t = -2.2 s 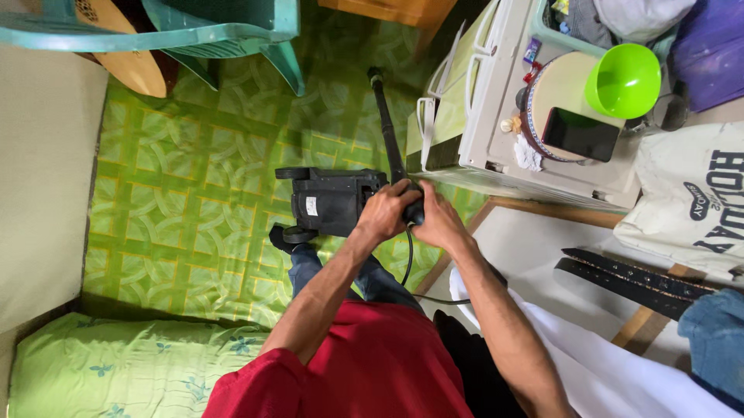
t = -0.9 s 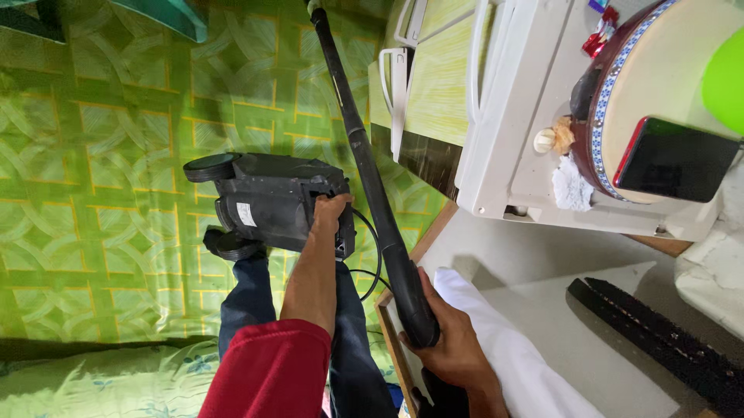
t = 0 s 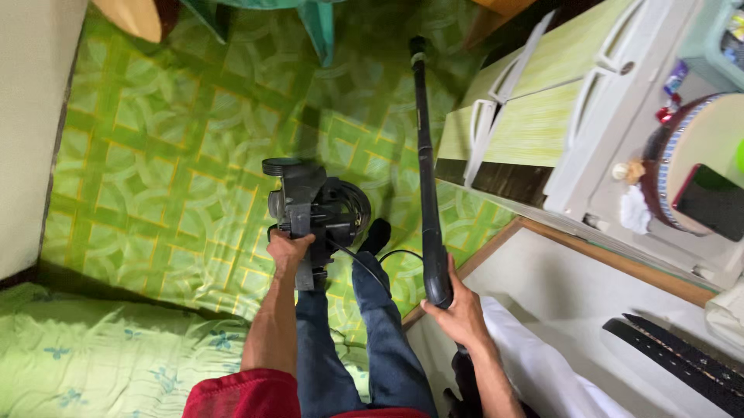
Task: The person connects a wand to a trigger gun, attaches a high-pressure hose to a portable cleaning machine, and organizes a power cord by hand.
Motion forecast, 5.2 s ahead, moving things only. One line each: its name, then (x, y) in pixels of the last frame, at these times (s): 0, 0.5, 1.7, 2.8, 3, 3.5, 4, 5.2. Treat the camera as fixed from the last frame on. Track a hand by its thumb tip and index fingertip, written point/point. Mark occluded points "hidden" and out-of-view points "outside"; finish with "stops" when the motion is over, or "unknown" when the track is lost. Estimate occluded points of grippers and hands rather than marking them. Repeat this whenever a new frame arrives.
black wheeled pressure washer: (314, 212) (263, 230) (252, 227) (274, 184) stops
black spray gun with wand: (428, 192) (378, 184) (360, 175) (376, 178) (375, 178) (384, 221) (431, 216) (492, 193)
left hand: (312, 237)/(284, 235) (238, 243)/(235, 265) (248, 214)/(242, 223) (335, 198)/(338, 199) (363, 202)/(367, 216) (392, 233)/(394, 251) (442, 230)/(441, 249) (485, 206)/(486, 225)
right hand: (424, 304)/(452, 253) (367, 290)/(399, 240) (347, 283)/(380, 236) (353, 272)/(395, 229) (352, 269)/(392, 226) (370, 325)/(399, 276) (415, 325)/(456, 267) (498, 296)/(520, 241)

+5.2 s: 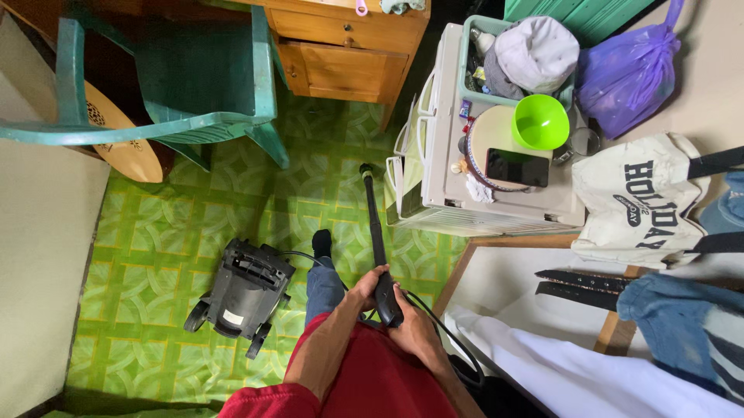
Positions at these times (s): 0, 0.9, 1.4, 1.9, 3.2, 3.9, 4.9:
black spray gun with wand: (379, 253) (369, 222) (367, 229) (360, 261) (320, 370) outside (304, 413)
left hand: (387, 264)/(392, 279) (375, 238)/(386, 253) (373, 245)/(384, 258) (365, 274)/(373, 289) (329, 377)/(337, 396) outside outside
right hand: (393, 326)/(397, 281) (370, 289)/(383, 248) (381, 301)/(385, 258) (374, 341)/(377, 293) outside outside outside

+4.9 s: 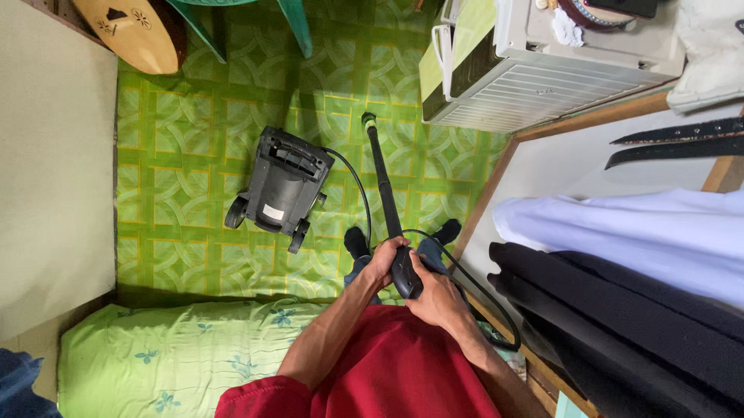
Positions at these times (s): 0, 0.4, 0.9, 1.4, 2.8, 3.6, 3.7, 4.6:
black spray gun with wand: (388, 207) (390, 179) (392, 149) (392, 162) (410, 200) (420, 159) (418, 162) (392, 198)
left hand: (406, 240)/(411, 246) (406, 209)/(410, 215) (407, 172)/(411, 180) (405, 186)/(415, 197) (424, 230)/(432, 235) (429, 184)/(434, 198) (428, 187)/(434, 201) (403, 217)/(411, 228)
right hand: (408, 300)/(414, 246) (408, 265)/(416, 216) (409, 221)/(415, 174) (416, 239)/(416, 192) (422, 291)/(438, 238) (427, 239)/(440, 193) (427, 242)/(439, 197) (416, 281)/(416, 228)

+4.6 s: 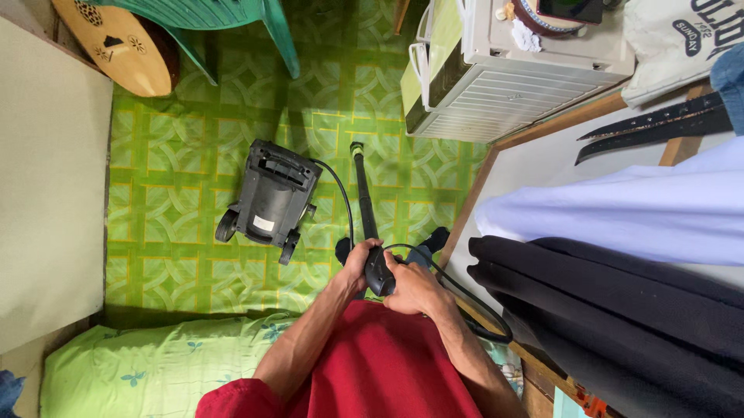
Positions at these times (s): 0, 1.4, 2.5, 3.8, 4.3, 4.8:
black spray gun with wand: (367, 221) (358, 202) (349, 176) (403, 249) (407, 224) (411, 189)
left hand: (380, 239)/(388, 249) (385, 229)/(390, 235) (372, 193)/(376, 202) (420, 275)/(420, 278) (422, 253)/(421, 257) (424, 215)/(423, 223)
right hand: (392, 300)/(390, 248) (394, 285)/(392, 234) (381, 245)/(379, 200) (421, 344)/(434, 289) (420, 316)/(433, 265) (418, 268)/(432, 225)

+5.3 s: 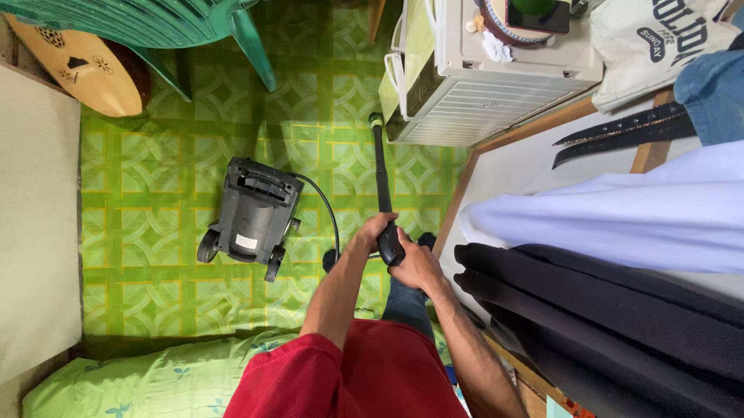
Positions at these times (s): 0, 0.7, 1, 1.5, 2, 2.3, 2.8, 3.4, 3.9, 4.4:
black spray gun with wand: (384, 192) (375, 231) (370, 253) (347, 263) (341, 248) (340, 222) (334, 197) (351, 227) (380, 262) (375, 214)
left hand: (395, 214)/(396, 224) (388, 253)/(393, 264) (386, 272)/(391, 284) (363, 283)/(370, 295) (360, 270)/(361, 272) (358, 243)/(363, 249) (353, 216)/(361, 228) (370, 242)/(374, 254) (400, 279)/(403, 290) (393, 237)/(394, 244)
right hand: (394, 269)/(403, 224) (393, 319)/(398, 266) (394, 346)/(396, 289) (373, 357)/(375, 298) (367, 335)/(368, 280) (364, 304)/(364, 252) (356, 271)/(356, 224) (378, 305)/(377, 254) (407, 353)/(412, 298) (391, 301)/(401, 250)

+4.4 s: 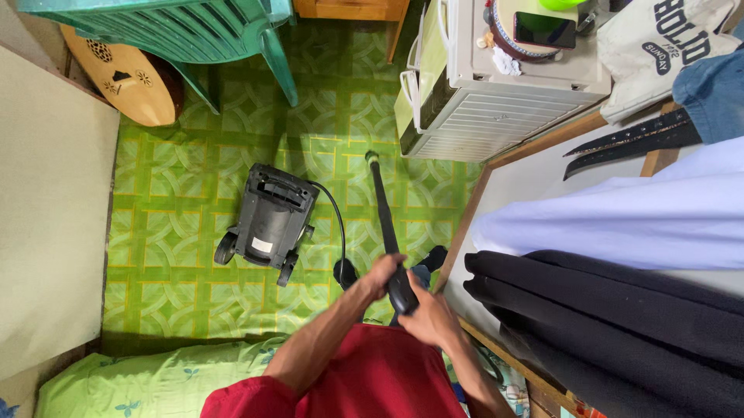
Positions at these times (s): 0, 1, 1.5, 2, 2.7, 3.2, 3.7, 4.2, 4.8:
black spray gun with wand: (388, 232) (385, 242) (378, 257) (310, 191) (276, 156) (271, 170) (276, 185) (289, 183) (274, 182)
left hand: (405, 255)/(406, 262) (401, 269)/(410, 279) (396, 282)/(396, 286) (328, 225)/(334, 231) (293, 211)/(289, 212) (274, 221)/(266, 227) (274, 222)/(266, 229) (296, 227)/(282, 235) (279, 218)/(261, 220)
right hand: (402, 318)/(413, 268) (401, 328)/(409, 277) (392, 352)/(404, 297) (328, 264)/(335, 224) (285, 238)/(296, 195) (314, 238)/(321, 218) (332, 248)/(337, 233) (348, 252)/(350, 240) (326, 240)/(330, 232)

